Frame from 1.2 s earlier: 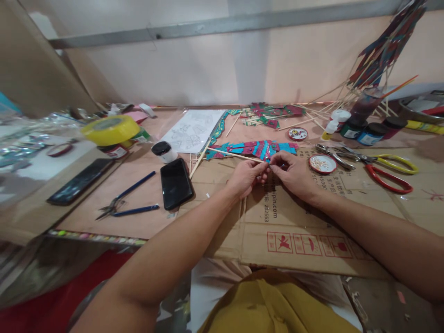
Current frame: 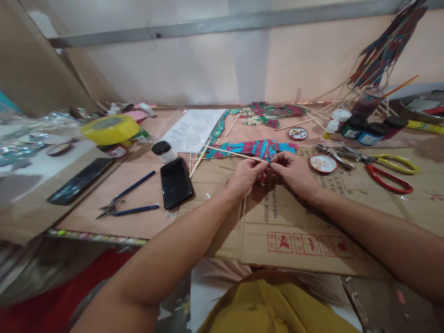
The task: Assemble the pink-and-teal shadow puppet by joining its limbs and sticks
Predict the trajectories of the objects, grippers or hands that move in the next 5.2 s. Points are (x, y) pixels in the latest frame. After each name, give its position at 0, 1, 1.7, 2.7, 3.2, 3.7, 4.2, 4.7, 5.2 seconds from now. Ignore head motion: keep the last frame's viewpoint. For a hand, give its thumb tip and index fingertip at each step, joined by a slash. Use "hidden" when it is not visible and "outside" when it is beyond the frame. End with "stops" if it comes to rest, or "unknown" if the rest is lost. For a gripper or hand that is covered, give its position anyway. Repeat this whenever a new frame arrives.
right hand: (269, 165)/(272, 164) (270, 162)/(272, 165) (270, 162)/(276, 170) (268, 163)/(275, 172) (271, 165)/(272, 172) (271, 167)/(273, 173) (271, 167)/(272, 173) (269, 163)/(271, 168) (270, 165)/(270, 167)

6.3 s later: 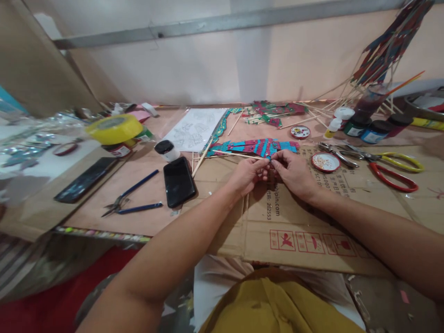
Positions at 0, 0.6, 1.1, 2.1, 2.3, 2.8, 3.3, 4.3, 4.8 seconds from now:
pink-and-teal shadow puppet: (259, 147) (260, 148) (260, 147) (262, 149) (261, 150) (259, 151) (259, 151) (261, 151) (267, 153)
thin bamboo stick: (202, 157) (202, 157) (202, 157) (202, 157) (202, 157) (202, 157) (200, 155) (203, 135) (256, 157)
left hand: (271, 161)/(269, 165) (271, 162)/(269, 166) (268, 162)/(268, 164) (254, 162)/(252, 173) (253, 162)/(249, 176) (203, 152)/(200, 152) (204, 157)/(204, 156) (210, 136)/(213, 135) (256, 157)/(262, 159)
right hand: (273, 162)/(271, 162) (272, 163)/(271, 163) (273, 163)/(267, 159) (269, 170)/(264, 171) (269, 170)/(264, 172) (271, 173)/(265, 174) (271, 172)/(267, 175) (274, 169)/(269, 169) (302, 140)/(296, 134)

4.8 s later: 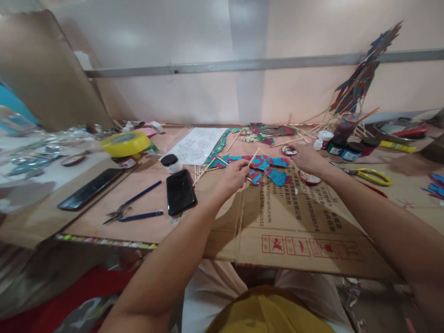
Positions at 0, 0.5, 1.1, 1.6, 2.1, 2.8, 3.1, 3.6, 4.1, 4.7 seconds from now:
pink-and-teal shadow puppet: (258, 166) (258, 166) (258, 166) (256, 166) (255, 167) (260, 165) (264, 163) stops
thin bamboo stick: (225, 162) (225, 162) (225, 162) (225, 162) (225, 162) (236, 170) stops
thin bamboo stick: (247, 166) (235, 167) (242, 188) (238, 191) stops
left hand: (250, 170)/(256, 172) (243, 167)/(244, 168) (253, 189)/(251, 196) (225, 172)/(224, 172) (204, 171)/(207, 171) (216, 165)/(218, 163) (226, 163)/(228, 162) (220, 167)/(222, 164) (214, 166)/(215, 165) (287, 181)/(289, 179)
right hand: (290, 156)/(285, 151) (283, 161)/(279, 155) (294, 160)/(290, 157) (262, 162)/(259, 153) (256, 160)/(257, 152) (266, 156)/(266, 157) (270, 154)/(271, 157) (273, 156)/(273, 159) (274, 157)/(276, 152) (312, 168)/(309, 169)

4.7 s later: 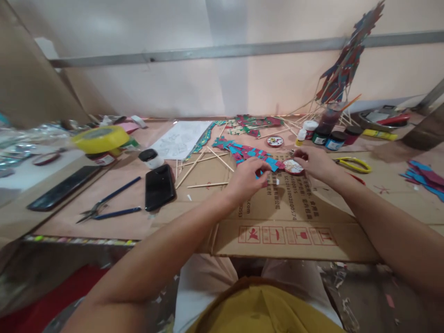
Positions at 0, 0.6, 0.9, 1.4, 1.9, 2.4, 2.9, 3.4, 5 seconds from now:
left hand: (267, 172)/(270, 170) (277, 188)/(277, 179) (280, 192)/(279, 186) (292, 269)/(294, 264) (292, 263)/(295, 256) (282, 206)/(295, 197) (285, 211)/(292, 213) stops
right hand: (295, 159)/(293, 160) (297, 168)/(295, 174) (295, 168)/(293, 173) (295, 163)/(295, 164) (303, 158)/(301, 160) (303, 165)/(300, 167) (308, 167)/(307, 172) unknown

